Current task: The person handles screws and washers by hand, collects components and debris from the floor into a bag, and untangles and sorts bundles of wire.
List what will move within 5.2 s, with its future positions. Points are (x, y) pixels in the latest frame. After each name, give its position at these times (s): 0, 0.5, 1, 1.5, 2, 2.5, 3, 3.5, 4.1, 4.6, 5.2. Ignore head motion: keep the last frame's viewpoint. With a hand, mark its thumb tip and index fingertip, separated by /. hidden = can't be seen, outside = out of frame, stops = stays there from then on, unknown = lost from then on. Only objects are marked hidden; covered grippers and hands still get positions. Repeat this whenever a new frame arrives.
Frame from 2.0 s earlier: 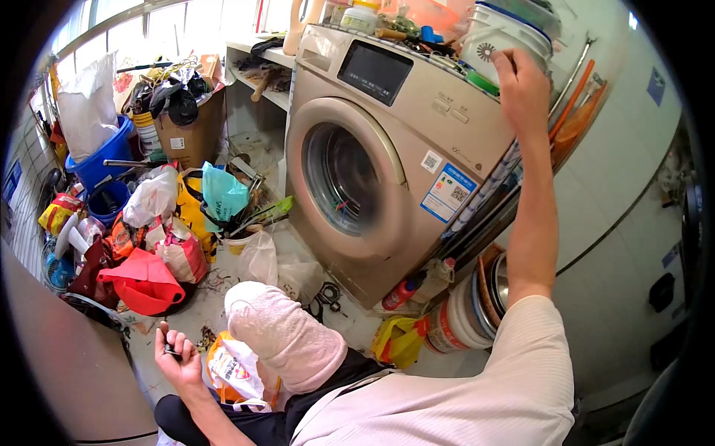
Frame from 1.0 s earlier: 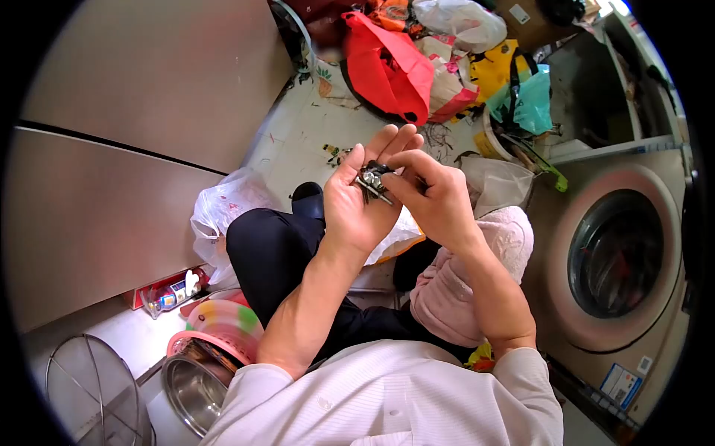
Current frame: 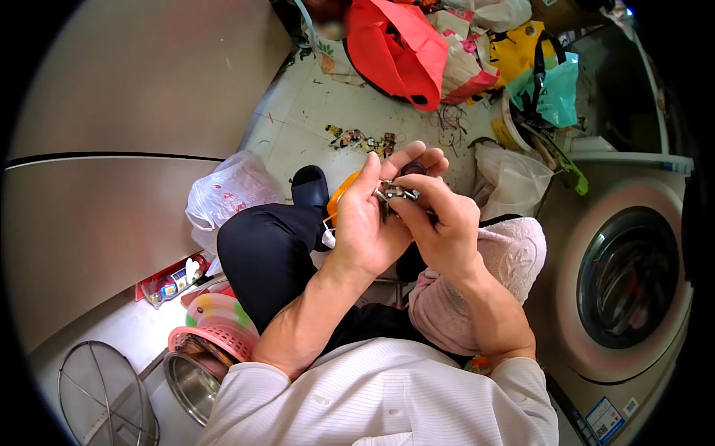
handful of screws and washers: (394, 193) (382, 197) (388, 215) (382, 219) (384, 220) (383, 214) (368, 199) (374, 204) (381, 205) (372, 196) (379, 199)
short silver bolt: hidden (412, 184) (410, 183) (398, 181) (398, 179) (438, 164) (452, 196) hidden hidden hidden hidden
left hand: (369, 150)/(421, 145) (353, 158)/(395, 148) (392, 173)/(403, 189) (380, 177)/(393, 190) (381, 176)/(396, 192) (371, 169)/(404, 171) (331, 157)/(380, 139) (349, 160)/(397, 147) (351, 163)/(396, 150) (330, 152)/(386, 132) (340, 154)/(400, 137)
right hand: (398, 204)/(399, 181) (427, 195)/(417, 176) (406, 192)/(412, 177) (407, 187)/(398, 184) (413, 180)/(399, 184) (447, 164)/(438, 164) (457, 170)/(449, 189) (400, 198)/(406, 184) (426, 176)/(422, 165) (388, 233)/(385, 213) (417, 197)/(422, 180)

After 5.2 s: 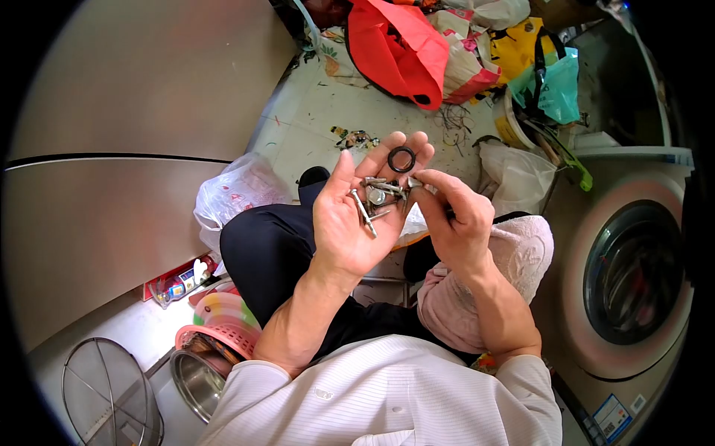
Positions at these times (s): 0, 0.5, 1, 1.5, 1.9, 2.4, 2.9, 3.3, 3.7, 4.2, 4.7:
handful of screws and washers: (381, 193) (382, 195) (385, 197) (393, 196) (392, 197) (390, 198) (387, 193) (374, 180) (377, 180) (383, 185) (395, 201)
left hand: (342, 150)/(399, 133) (343, 150)/(404, 136) (344, 149)/(411, 136) (352, 151)/(415, 137) unknown
right hand: (419, 191)/(423, 174) (448, 173)/(447, 172) (402, 215)/(402, 190) (434, 183)/(429, 169) (439, 181)/(431, 169) (417, 186)/(420, 168) (401, 206)/(396, 195) (492, 151)/(424, 145) (499, 155)/(429, 140) (440, 188)/(438, 138) (424, 195)/(410, 169)

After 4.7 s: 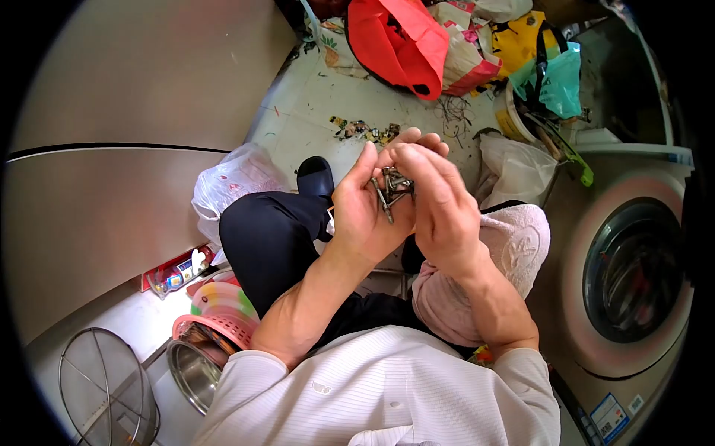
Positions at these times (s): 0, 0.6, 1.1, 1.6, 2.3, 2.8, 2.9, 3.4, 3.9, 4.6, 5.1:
handful of screws and washers: (391, 187) (392, 178) (401, 172) (402, 172) (391, 177) (388, 175) (388, 174) (385, 172) (390, 185) (389, 174) (375, 176)
left hand: (368, 140)/(420, 131) (343, 131)/(415, 123) (361, 140)/(423, 131) stops
right hand: (420, 182)/(405, 154) (394, 218)/(387, 203) (390, 192)/(396, 183) (400, 194)/(400, 185) (438, 170)/(433, 162) (411, 195)/(418, 174) (410, 194)/(419, 173) (406, 193)/(412, 174) (387, 196)/(391, 181) (447, 179)/(448, 176) (436, 180)/(437, 179)

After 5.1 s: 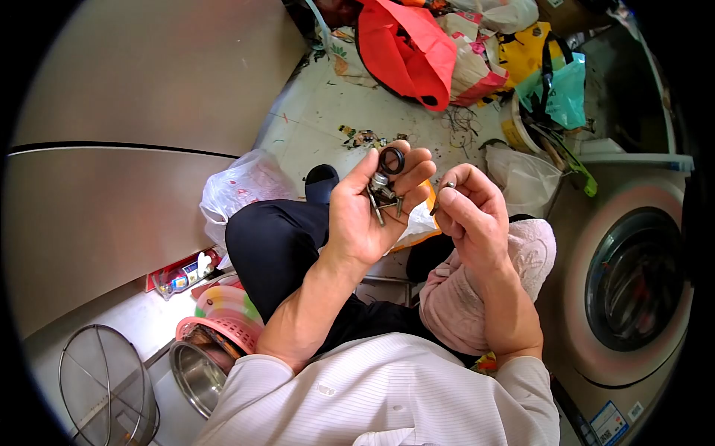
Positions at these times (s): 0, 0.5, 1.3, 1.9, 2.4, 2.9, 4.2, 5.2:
long thin screw: (441, 198) (435, 209) (431, 220) hidden hidden hidden (444, 229) hidden
left hand: (363, 150)/(398, 145) (343, 147)/(386, 118) (345, 156)/(396, 115) (351, 158)/(399, 119) (362, 161)/(414, 126) unknown
right hand: (443, 192)/(444, 191) (442, 200)/(437, 198) (440, 202)/(431, 210) (414, 212)/(411, 197) (419, 218)/(413, 177) (413, 236)/(382, 214) (452, 203)/(440, 213) (397, 223)/(398, 202)

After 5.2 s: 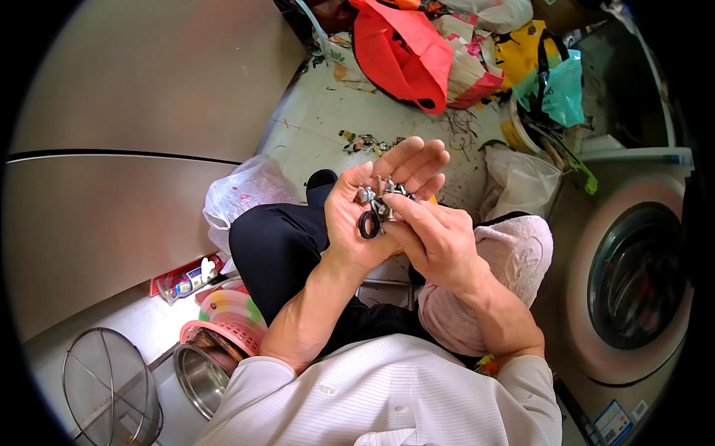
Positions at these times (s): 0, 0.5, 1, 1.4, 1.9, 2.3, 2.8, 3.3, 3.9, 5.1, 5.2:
handful of screws and washers: (378, 202) (384, 203) (386, 220) (379, 216) (375, 203) (386, 212) (390, 223) (382, 214) (389, 219) (370, 200) (371, 198)
long thin screw: hidden hidden hidden hidden (426, 180) (423, 178) (423, 183) (407, 164) (427, 178) hidden hidden
left hand: (366, 163)/(417, 136) (369, 170)/(412, 147) (391, 165)/(409, 183) (382, 168)/(396, 187) (365, 161)/(393, 168) (388, 166)/(405, 175) (400, 174)/(403, 179) (384, 165)/(390, 178) (395, 170)/(407, 182) (369, 155)/(388, 164) (371, 151)/(388, 162)
right hand: (393, 225)/(392, 204) (411, 216)/(411, 197) (420, 201)/(416, 182) (425, 180)/(410, 179) (449, 167)/(418, 170) (433, 182)/(416, 176) (421, 194)/(414, 181) (485, 153)/(418, 154) (446, 167)/(427, 172) (429, 169)/(417, 180) (431, 166)/(418, 179)

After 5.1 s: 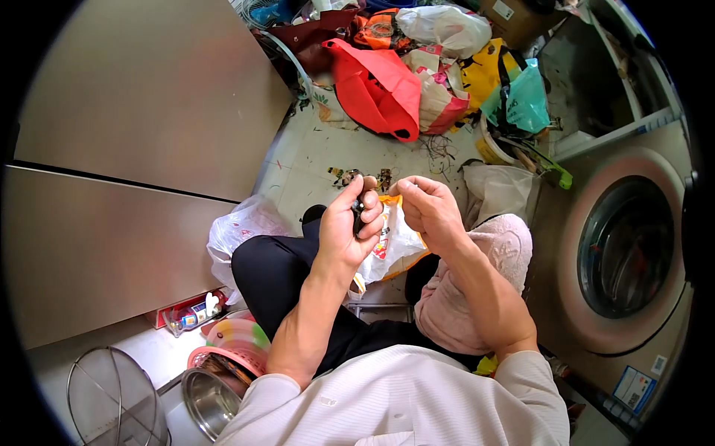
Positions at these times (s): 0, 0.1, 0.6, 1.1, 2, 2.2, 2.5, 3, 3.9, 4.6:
handful of screws and washers: (357, 215) (358, 213) (379, 197) (400, 128) hidden hidden hidden hidden hidden hidden
red fabric bag: (377, 88) (377, 88) (371, 86) (379, 79) (379, 104) stops
orange and white plastic bag: (391, 241) (391, 241) (391, 241) (391, 241) (387, 229) (383, 238) (377, 237) (384, 233) (384, 242) (388, 256)
left hand: (354, 178)/(369, 184) (355, 175)/(369, 182) (375, 166)/(383, 171) (393, 106)/(403, 110) (368, 235)/(359, 237) (400, 288)/(392, 287) (375, 276)/(374, 278) (355, 224)/(355, 222) (336, 223)/(339, 206) (364, 244)/(369, 235)
right hand: (403, 183)/(395, 194) (405, 181)/(396, 194) (413, 132)/(407, 122) (422, 89)/(423, 79) (401, 133)/(405, 130) (414, 209)/(418, 211) (425, 234)/(427, 235) (408, 246)/(414, 245) (457, 194)/(462, 197) (459, 215)/(467, 217)

